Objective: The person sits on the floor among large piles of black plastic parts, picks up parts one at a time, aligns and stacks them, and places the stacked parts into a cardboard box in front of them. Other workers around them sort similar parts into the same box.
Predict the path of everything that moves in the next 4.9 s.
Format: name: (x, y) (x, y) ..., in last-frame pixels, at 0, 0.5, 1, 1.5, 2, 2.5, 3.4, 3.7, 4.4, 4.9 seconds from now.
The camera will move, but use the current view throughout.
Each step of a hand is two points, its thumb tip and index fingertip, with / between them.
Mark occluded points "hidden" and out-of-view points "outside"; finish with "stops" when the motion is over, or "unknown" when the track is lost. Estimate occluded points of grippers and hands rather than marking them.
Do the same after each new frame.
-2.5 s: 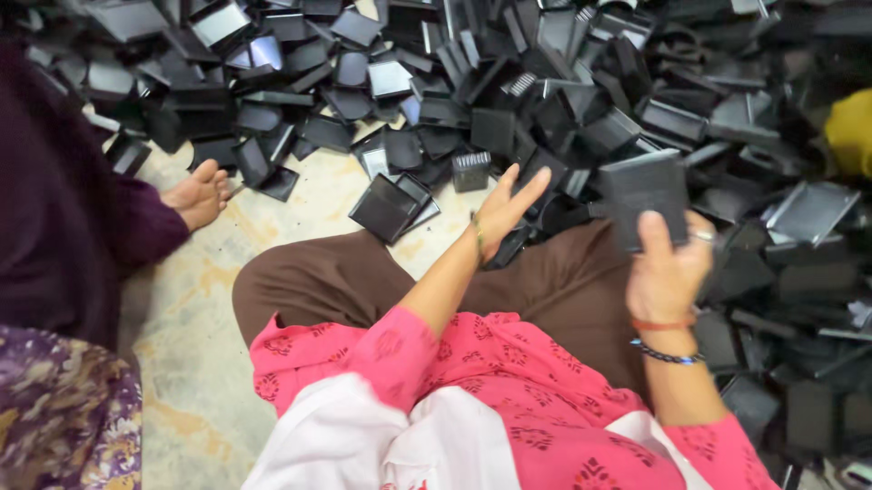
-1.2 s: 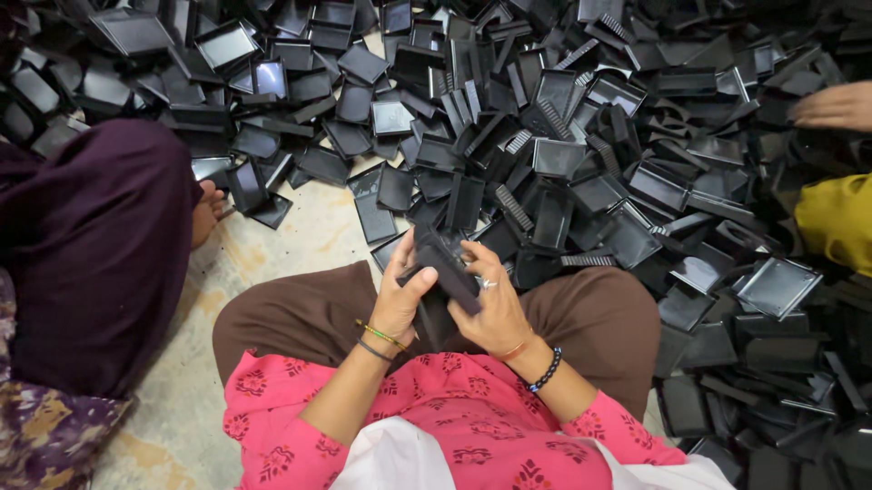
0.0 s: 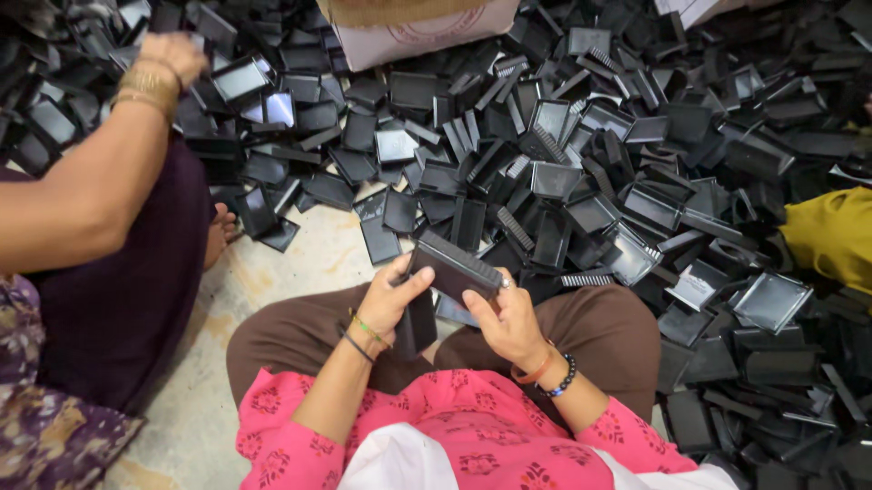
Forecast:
open cardboard box with red-printed tape: (420, 27) (420, 27) (420, 27) outside (419, 59) (391, 78) stops
black plastic case with ribbed edge: (456, 268) (414, 224) (442, 92) (460, 2) hidden hidden hidden hidden hidden hidden
flat black plastic tray: (416, 321) (396, 261) hidden hidden hidden hidden hidden hidden hidden hidden
black plastic case with ribbed edge: hidden hidden hidden hidden hidden hidden (578, 270) (556, 278) (495, 254) (461, 258)
flat black plastic tray: hidden hidden hidden hidden hidden hidden hidden (153, 279) (451, 283) (445, 284)
left hand: (425, 274)/(431, 265) (343, 228)/(367, 178) (319, 207)/(342, 207) (343, 201)/(358, 203) (343, 202)/(351, 209) (337, 242)/(307, 263) (253, 321)/(229, 341) (138, 245)/(142, 260) (409, 229)/(455, 235) (404, 225)/(450, 229)
right hand: (467, 295)/(471, 276) (440, 227)/(437, 203) unknown

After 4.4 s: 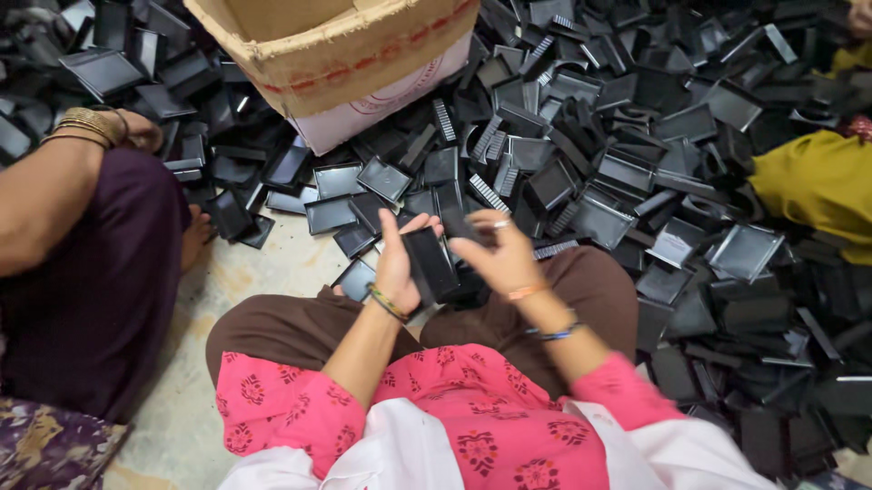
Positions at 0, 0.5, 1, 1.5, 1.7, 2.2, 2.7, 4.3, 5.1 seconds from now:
black plastic case with ribbed edge: (466, 231) (434, 239) (422, 267) hidden hidden hidden hidden hidden hidden
black plastic case: hidden hidden hidden hidden hidden (359, 230) (396, 214) hidden hidden
left hand: (380, 214)/(428, 217) (375, 211)/(423, 212) (366, 220)/(400, 238) (286, 207)/(323, 208) (318, 198)/(347, 203) (333, 206)/(321, 200) (375, 202)/(385, 207) (281, 210)/(319, 203) (321, 189)/(346, 193)
right hand: (459, 245)/(474, 218) (433, 241)/(438, 216) (421, 289)/(431, 257) outside (410, 153)/(405, 145) (359, 177)/(364, 172) (394, 189)/(392, 174) (352, 12)/(367, 16) (463, 209)/(444, 186)

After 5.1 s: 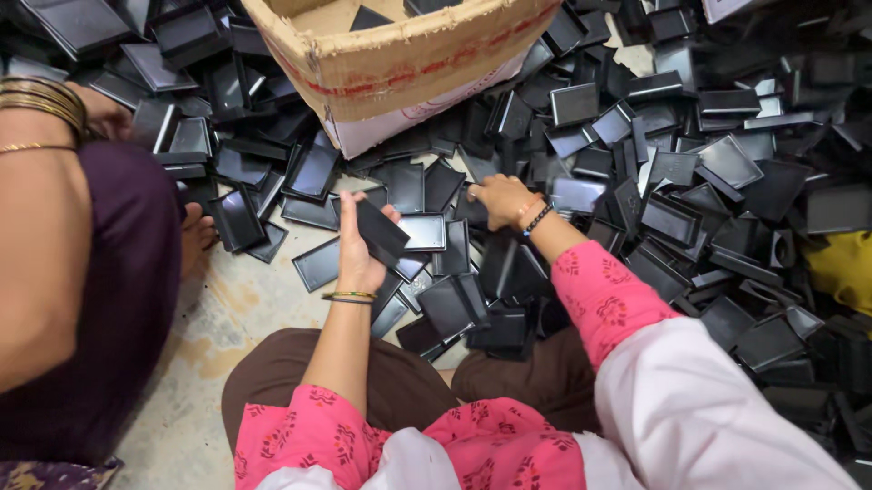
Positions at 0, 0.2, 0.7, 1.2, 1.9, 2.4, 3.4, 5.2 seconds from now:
flat black plastic tray: (380, 231) (392, 244) (402, 254) (410, 263) (413, 256) (413, 262) (420, 274) (367, 236)
black plastic case with ribbed edge: (471, 207) (470, 201) (422, 223) (426, 221) (424, 211) (408, 214) (431, 214) hidden
left hand: (344, 197)/(367, 199) (346, 198)/(374, 197) (384, 203)/(405, 203) (402, 209)/(423, 212) (398, 202)/(432, 209) (381, 199)/(432, 214) (421, 214)/(436, 214) (319, 194)/(351, 190)
right hand: (489, 226)/(472, 198) (471, 226)/(470, 197) (426, 248)/(429, 216) (424, 253)/(438, 210) (428, 232)/(437, 196) (421, 258)/(439, 210) (438, 254)/(450, 212) (489, 3)/(507, 0)

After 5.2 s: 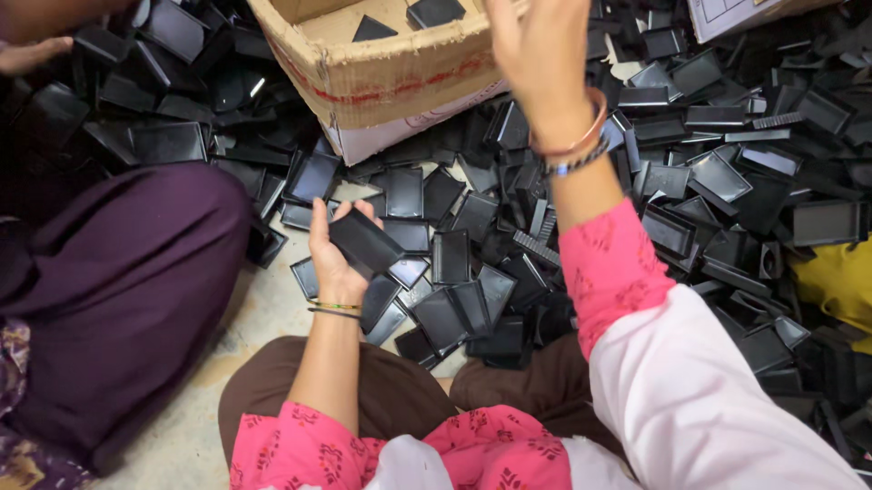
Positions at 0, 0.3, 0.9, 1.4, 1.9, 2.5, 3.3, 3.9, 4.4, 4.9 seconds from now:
flat black plastic tray: (365, 242) (391, 256) (414, 265) hidden hidden hidden hidden hidden hidden hidden
black plastic case with ribbed edge: hidden hidden (433, 214) (402, 265) (428, 245) (419, 233) (402, 249) hidden hidden hidden
flat black plastic tray: hidden hidden hidden hidden hidden hidden hidden hidden (386, 247) (408, 249)
black plastic case with ribbed edge: hidden hidden hidden hidden hidden hidden hidden hidden (512, 170) (459, 239)
left hand: (317, 199)/(349, 195) (372, 212)/(372, 214) (393, 212)/(409, 220) (349, 213)/(384, 218) (367, 207)/(397, 218) (348, 202)/(409, 205) (347, 212)/(380, 234) (287, 217)/(317, 211) (372, 208)/(376, 206) (375, 203)/(409, 206)
right hand: (493, 15)/(511, 13) (480, 234)/(480, 232) (437, 250)/(451, 208) (413, 305)/(423, 256) (429, 278)/(436, 247) (427, 262)/(433, 225) (420, 279)/(427, 251) (402, 195)/(404, 187) (493, 202)/(501, 161) (457, 246)/(470, 196)

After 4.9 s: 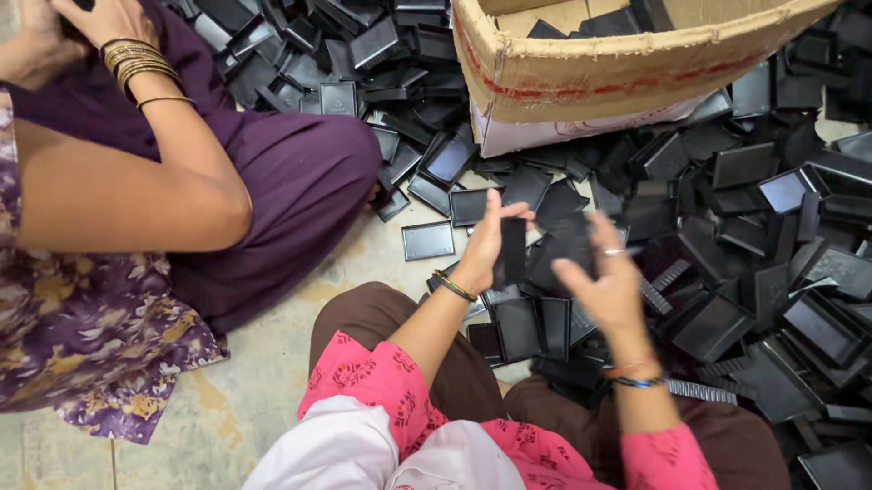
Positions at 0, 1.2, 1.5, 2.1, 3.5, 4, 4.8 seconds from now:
flat black plastic tray: hidden hidden hidden hidden hidden (513, 261) (496, 247)
left hand: (496, 197)/(525, 210) (418, 187)/(448, 193) (505, 226)/(508, 232) (508, 221)/(519, 246) (420, 187)/(451, 193) (523, 236)/(519, 228) (479, 197)/(494, 208)
right hand: (562, 263)/(593, 218) (613, 84)/(647, 80) (563, 273)/(571, 281) (568, 207)/(588, 186) (639, 109)/(666, 93) (537, 250)/(537, 251) (576, 233)/(601, 214)

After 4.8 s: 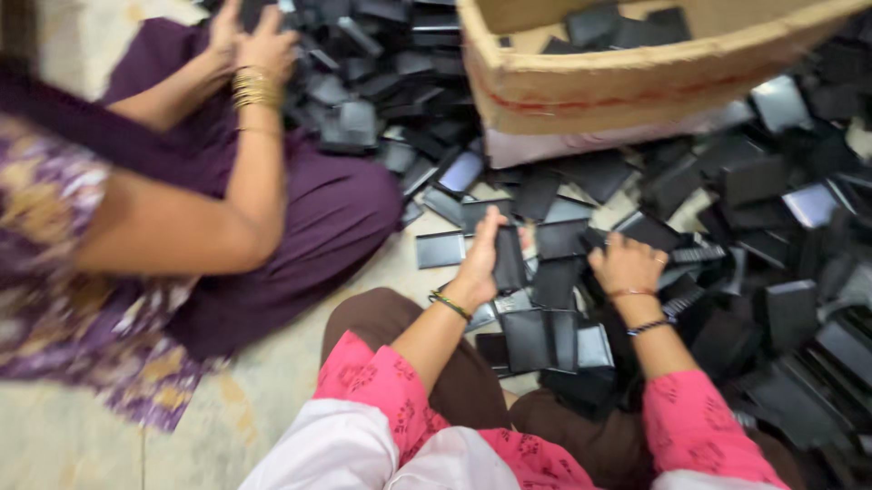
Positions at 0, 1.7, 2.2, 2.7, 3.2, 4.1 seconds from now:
flat black plastic tray: hidden (467, 280) (507, 278) (491, 280) (522, 306) hidden
black plastic case with ribbed edge: hidden hidden hidden hidden (543, 284) (637, 104)
left hand: (490, 208)/(506, 219) (413, 214)/(409, 225) (513, 300)/(495, 248) (481, 256)/(476, 244) (503, 229)/(542, 239) (418, 208)/(456, 204)
right hand: (590, 245)/(616, 226) (545, 156)/(557, 154) (535, 268)/(553, 234) (621, 203)/(622, 184) (532, 309)/(556, 280) (618, 165)/(643, 136)

